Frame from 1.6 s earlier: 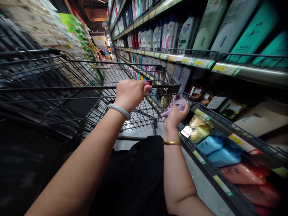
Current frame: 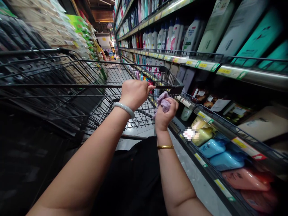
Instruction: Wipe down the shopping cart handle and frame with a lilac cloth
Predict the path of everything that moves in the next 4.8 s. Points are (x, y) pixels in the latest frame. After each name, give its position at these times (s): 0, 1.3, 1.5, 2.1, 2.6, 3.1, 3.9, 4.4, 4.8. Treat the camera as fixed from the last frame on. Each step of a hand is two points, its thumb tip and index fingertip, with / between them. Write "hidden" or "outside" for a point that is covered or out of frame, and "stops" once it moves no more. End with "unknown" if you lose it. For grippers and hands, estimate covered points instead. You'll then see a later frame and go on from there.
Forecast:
lilac cloth: (163, 103) (156, 104) (162, 96) (142, 104) (155, 105) (149, 111) (155, 119) (146, 112) (147, 113)
black wire shopping cart: (113, 97) (112, 95) (114, 96) (114, 96) (111, 97) (109, 95) (108, 99) (109, 99) (111, 100)
left hand: (154, 86)/(144, 91) (148, 87)/(142, 86) (140, 84)/(133, 90) (138, 83)/(131, 90) (139, 82)/(133, 89) (138, 81)/(133, 89) (139, 82)/(135, 89) (139, 79)/(137, 87) (145, 80)/(143, 87)
right hand: (161, 105)/(163, 100) (158, 104)/(158, 100) (158, 99)/(160, 94) (146, 104)/(143, 101) (153, 106)/(151, 103) (152, 114)/(147, 111) (156, 122)/(153, 121) (147, 115)/(144, 113) (146, 115)/(144, 115)

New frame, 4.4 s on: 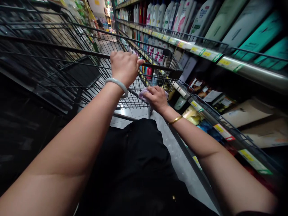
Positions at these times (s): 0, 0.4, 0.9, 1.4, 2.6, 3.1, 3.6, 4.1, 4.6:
lilac cloth: (145, 94) (146, 95) (151, 91) (161, 83) (151, 71) (149, 79) (136, 68) (141, 71) (141, 76)
black wire shopping cart: (110, 73) (112, 74) (112, 74) (113, 81) (100, 84) (99, 87) (100, 86) stops
left hand: (144, 55)/(140, 65) (151, 57)/(146, 66) (148, 56)/(140, 66) (124, 60)/(114, 70) (130, 66)/(122, 73) (126, 67)/(119, 74) stops
right hand: (146, 97)/(143, 95) (145, 97)/(142, 97) (151, 91)/(148, 91) (159, 83)/(159, 79) (136, 49)/(141, 63) (138, 69)/(144, 77) (131, 75)/(133, 64) (140, 70)/(141, 63) (139, 87)/(136, 84)

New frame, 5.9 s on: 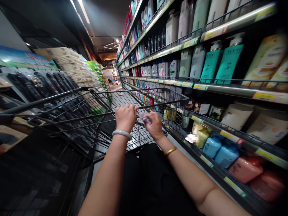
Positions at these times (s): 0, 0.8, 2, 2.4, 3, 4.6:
lilac cloth: (146, 119) (141, 115) (155, 117) (160, 117) hidden (158, 124)
black wire shopping cart: (124, 120) (127, 118) (132, 118) (132, 118) (131, 117) (133, 115)
left hand: (138, 107)/(134, 111) (137, 107)/(133, 111) (136, 105)/(132, 109) (137, 105)/(133, 109) (136, 104)/(132, 107) (139, 101)/(132, 103)
right hand: (147, 119)/(144, 116) (142, 116)/(142, 113) (156, 117)/(157, 114) (160, 116)/(161, 113) unknown

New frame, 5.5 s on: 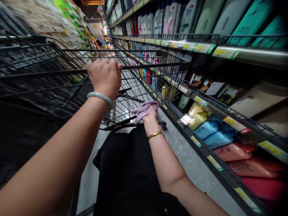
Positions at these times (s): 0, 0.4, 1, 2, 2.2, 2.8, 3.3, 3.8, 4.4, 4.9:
lilac cloth: (148, 109) (146, 111) (138, 102) (143, 106) (128, 97) (143, 95) (153, 83) (121, 75) (122, 72) (121, 72)
black wire shopping cart: (112, 89) (112, 87) (111, 85) (109, 88) (110, 87) (115, 85) (108, 88) (98, 92) (91, 91) (90, 92)
left hand: (122, 63)/(117, 69) (128, 63)/(121, 68) (126, 65)/(121, 69) (88, 67)/(81, 79) (92, 67)/(84, 79) (102, 69)/(98, 80) (94, 72)/(91, 78) (77, 73)/(74, 84) (77, 73)/(76, 82) (78, 74)/(77, 84)

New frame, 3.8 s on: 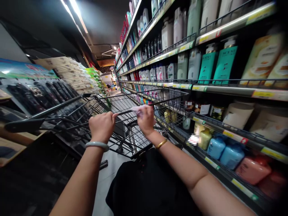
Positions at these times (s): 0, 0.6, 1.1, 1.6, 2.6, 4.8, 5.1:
lilac cloth: (139, 111) (139, 109) (138, 109) (138, 109) (134, 124) hidden (142, 114)
black wire shopping cart: (125, 123) (121, 123) (121, 124) (122, 124) (120, 123) (126, 114) (127, 115)
left hand: (116, 114)/(111, 120) (117, 114)/(112, 119) (118, 114)/(113, 120) (118, 114)/(113, 120) (114, 114)/(109, 120) (121, 107)/(115, 113) (123, 109)/(117, 115)
right hand: (141, 113)/(139, 110) (124, 97)/(129, 97) unknown

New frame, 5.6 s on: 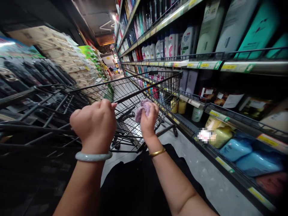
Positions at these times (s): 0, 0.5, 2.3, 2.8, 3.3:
lilac cloth: (143, 110) (143, 111) (152, 123) (150, 124) (149, 125)
left hand: (114, 103)/(107, 112) (112, 103)/(105, 112) (109, 102)/(102, 110) (107, 103)/(102, 111) (107, 107)/(100, 115)
right hand: (146, 110)/(146, 104) (147, 111)/(148, 102) (154, 117)/(157, 113) (153, 118)/(157, 116) (152, 118)/(155, 117)

